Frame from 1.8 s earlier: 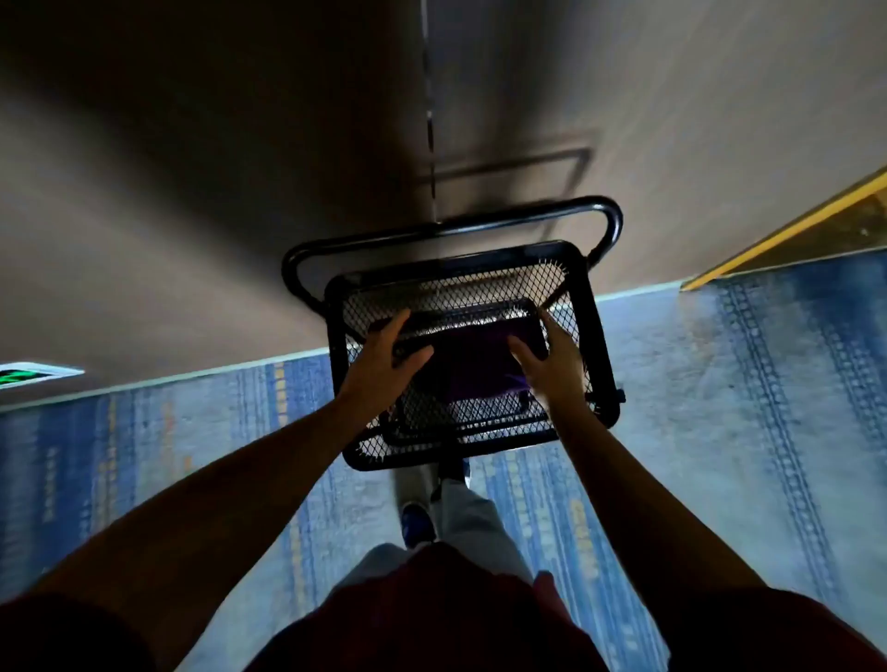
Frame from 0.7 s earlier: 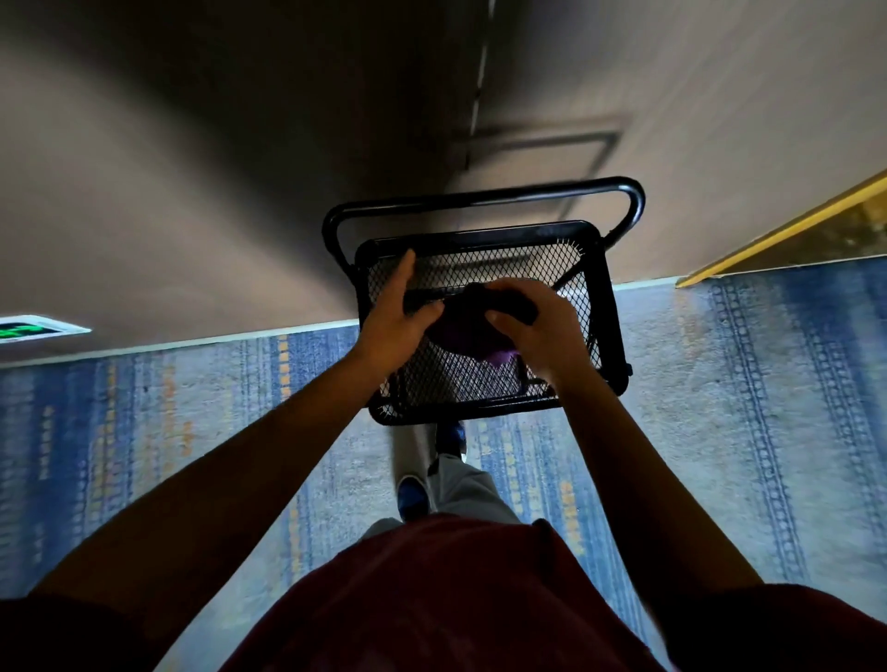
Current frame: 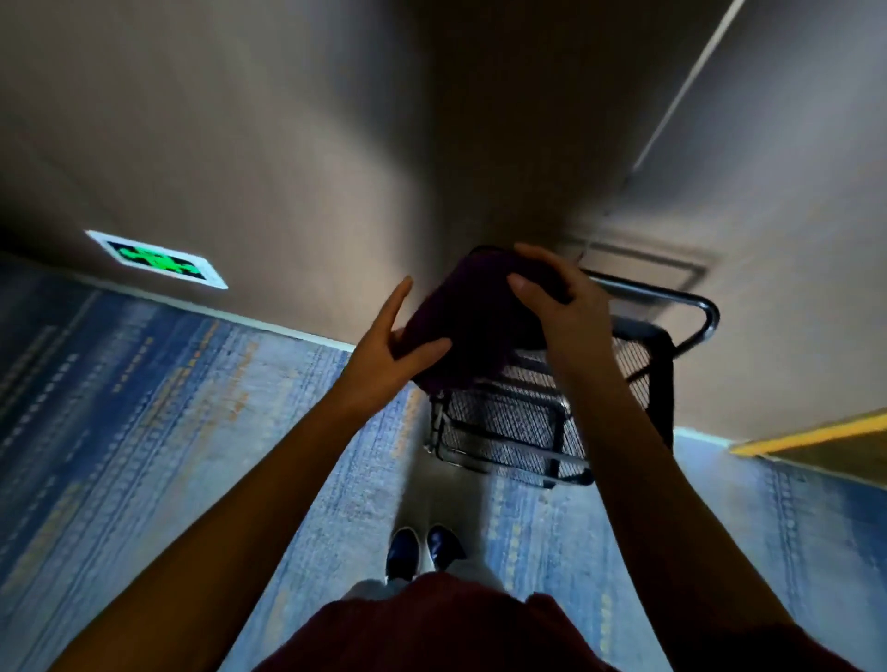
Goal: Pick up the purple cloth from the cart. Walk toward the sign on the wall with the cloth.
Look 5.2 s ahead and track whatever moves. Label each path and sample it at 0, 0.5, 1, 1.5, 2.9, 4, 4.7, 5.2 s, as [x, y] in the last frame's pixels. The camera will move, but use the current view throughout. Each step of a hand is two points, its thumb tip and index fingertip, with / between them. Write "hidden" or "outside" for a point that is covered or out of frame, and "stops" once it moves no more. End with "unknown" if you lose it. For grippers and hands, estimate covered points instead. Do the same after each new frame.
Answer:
purple cloth: [474, 316] [264, 409] [89, 496] outside outside outside outside outside
left hand: [448, 339]/[413, 273] [194, 439]/[151, 409] outside outside outside outside outside outside
right hand: [508, 283]/[515, 249] [301, 332]/[294, 304] [90, 391]/[65, 433] outside outside outside outside outside

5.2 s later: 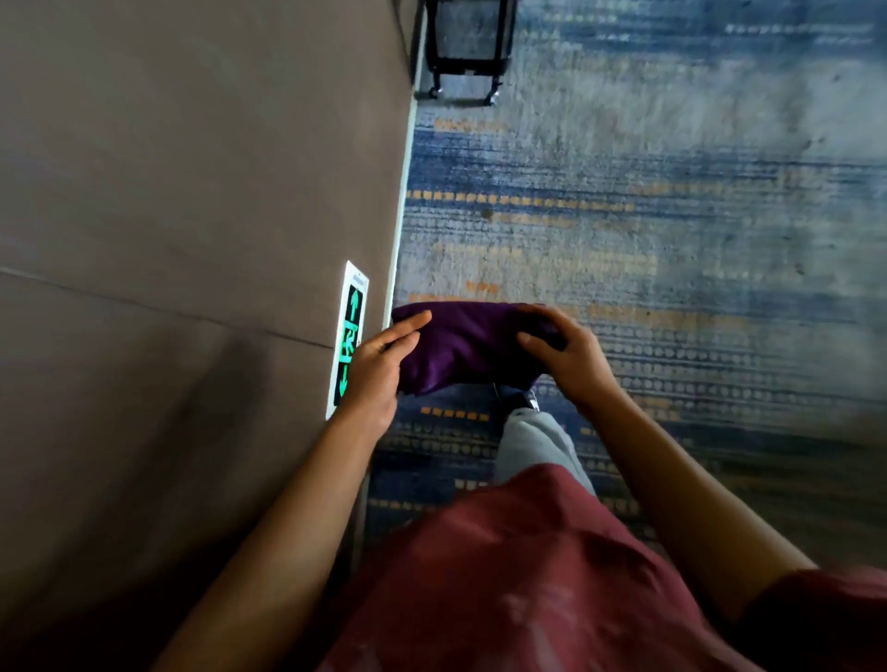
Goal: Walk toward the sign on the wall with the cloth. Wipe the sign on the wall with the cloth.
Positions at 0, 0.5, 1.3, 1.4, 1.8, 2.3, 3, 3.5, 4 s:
purple cloth: [473, 345] [441, 403] [420, 354] [413, 354] [403, 359] [404, 381] [377, 391] stops
left hand: [419, 341]/[427, 319] [401, 390]/[408, 371] [396, 354]/[406, 348] [391, 354]/[399, 348] [384, 369]/[370, 343] [401, 383]/[400, 369] [376, 382]/[360, 356] [379, 388]/[356, 355] [375, 389]/[361, 372]
right hand: [520, 338]/[517, 310] [483, 394]/[492, 370] [443, 332]/[446, 323] [434, 333]/[437, 325] [425, 332]/[426, 320] [412, 347]/[409, 335] [377, 385]/[383, 349] [384, 384]/[379, 361] [375, 380]/[376, 354]

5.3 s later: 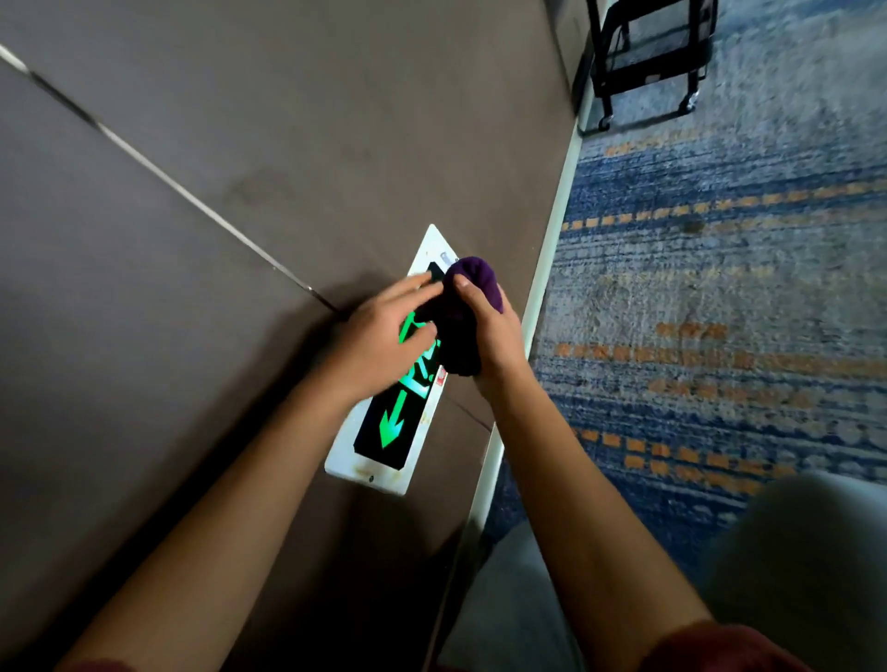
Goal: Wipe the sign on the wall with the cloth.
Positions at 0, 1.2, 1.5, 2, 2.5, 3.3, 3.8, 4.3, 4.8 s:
purple cloth: [464, 313] [429, 247] [409, 284] [410, 288] [407, 301] [458, 258] [437, 240] [473, 275] [444, 245]
left hand: [431, 325]/[436, 282] [378, 256]/[389, 211] [378, 256]/[390, 211] [332, 277]/[334, 227] [361, 275]/[369, 222] [383, 253]/[387, 204] [383, 251]/[384, 203] [384, 252]/[387, 209] [389, 258]/[397, 219]
right hand: [453, 283]/[457, 277] [411, 247]/[437, 232] [391, 290]/[419, 267] [390, 290]/[423, 271] [385, 303]/[421, 279] [439, 262]/[465, 247] [422, 248]/[448, 226] [460, 275]/[484, 266] [431, 250]/[458, 230]

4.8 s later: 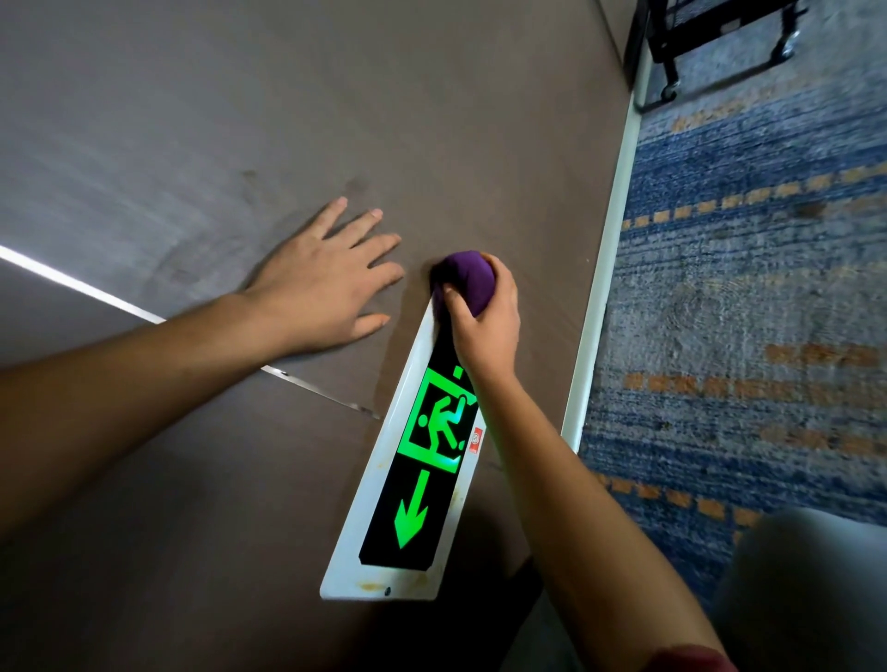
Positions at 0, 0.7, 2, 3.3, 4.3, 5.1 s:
purple cloth: [466, 281] [475, 306] [510, 312] [492, 315] [504, 401] [507, 362]
left hand: [390, 314]/[399, 261] [392, 312]/[402, 258] [389, 316]/[399, 260] [393, 375]/[402, 315] [416, 363]/[418, 317] [401, 373]/[415, 316]
right hand: [449, 291]/[482, 261] [456, 312]/[493, 283] [492, 311]/[525, 297] [472, 320]/[504, 297] [501, 380]/[536, 379] [506, 355]/[522, 341]

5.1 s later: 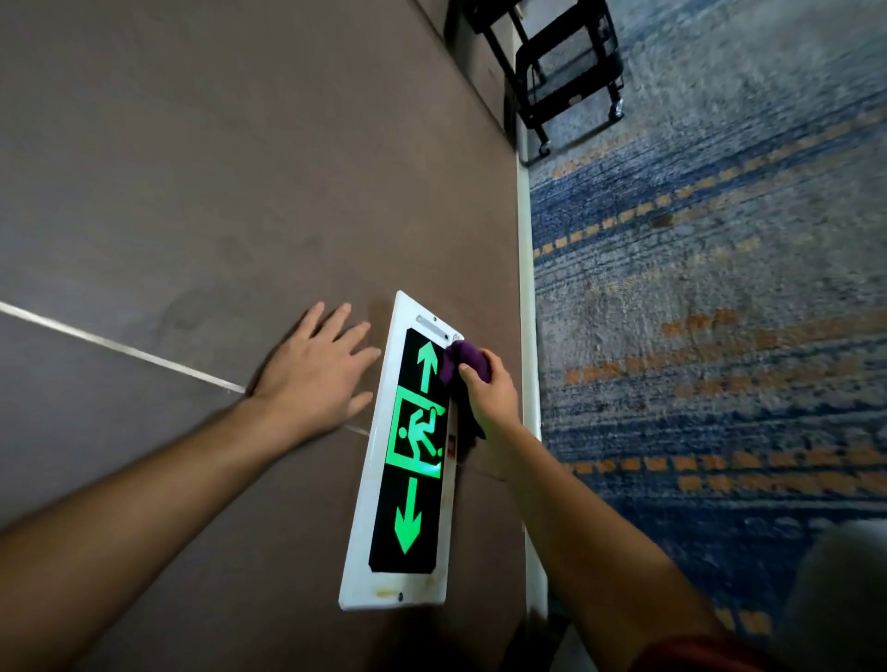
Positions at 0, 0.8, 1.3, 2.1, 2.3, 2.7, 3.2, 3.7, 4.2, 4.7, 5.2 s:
purple cloth: [464, 371] [472, 516] [472, 474] [449, 551] [459, 566] [457, 608] [453, 608] [415, 613] [417, 576] [416, 589] [412, 590]
left hand: [378, 388]/[380, 340] [345, 431]/[348, 355] [327, 464]/[338, 380] [350, 466]/[358, 392] [361, 467]/[367, 395] [356, 481]/[367, 404] [352, 500]/[368, 415] [353, 501]/[369, 418] [339, 517]/[356, 432] [329, 563]/[354, 450] [329, 564]/[356, 459]
right hand: [462, 365]/[473, 352] [448, 509]/[469, 479] [464, 447]/[470, 440] [453, 525]/[459, 512] [452, 545]/[459, 531] [445, 583]/[450, 564] [439, 589]/[443, 564] [393, 591]/[396, 557] [427, 568]/[441, 530] [400, 593]/[422, 554] [397, 589]/[424, 543]

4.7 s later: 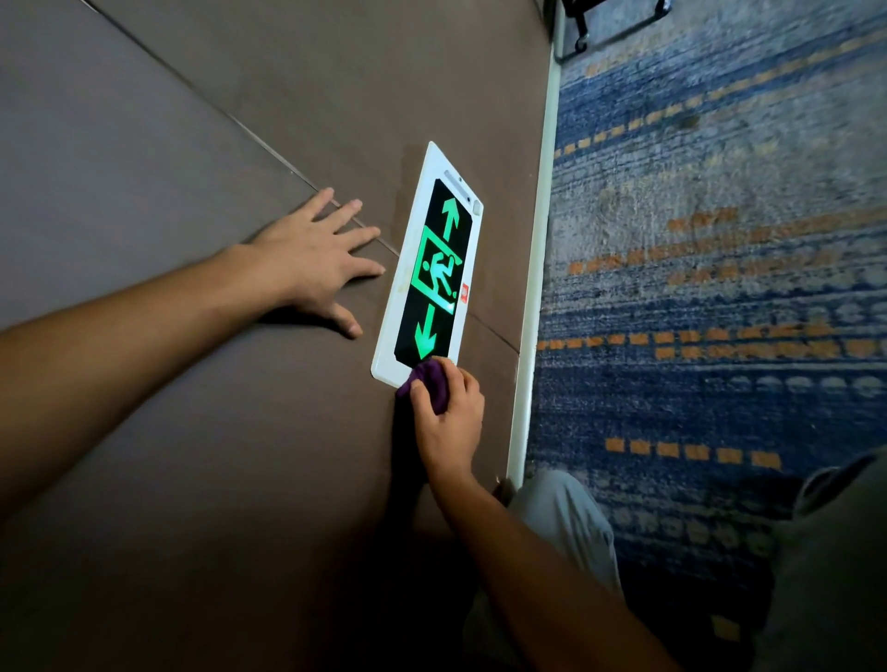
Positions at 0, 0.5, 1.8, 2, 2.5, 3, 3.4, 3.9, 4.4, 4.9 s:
purple cloth: [430, 382] [427, 382] [409, 266] [422, 245] [420, 235] [421, 246] [442, 179] [456, 179] [433, 285] [414, 304]
left hand: [368, 332]/[389, 258] [369, 331]/[390, 266] [337, 314]/[357, 228] [343, 315]/[367, 240] [342, 318]/[373, 243] [343, 320]/[373, 244] [369, 294]/[382, 235] [374, 285]/[385, 232] [380, 279]/[392, 238] [379, 284]/[396, 246]
right hand: [417, 382]/[436, 359] [416, 377]/[438, 351] [408, 257]/[423, 240] [424, 239]/[434, 221] [409, 232]/[435, 225] [415, 236]/[434, 231] [437, 172]/[452, 164] [450, 173]/[459, 164] [421, 286]/[443, 268] [405, 299]/[427, 282]

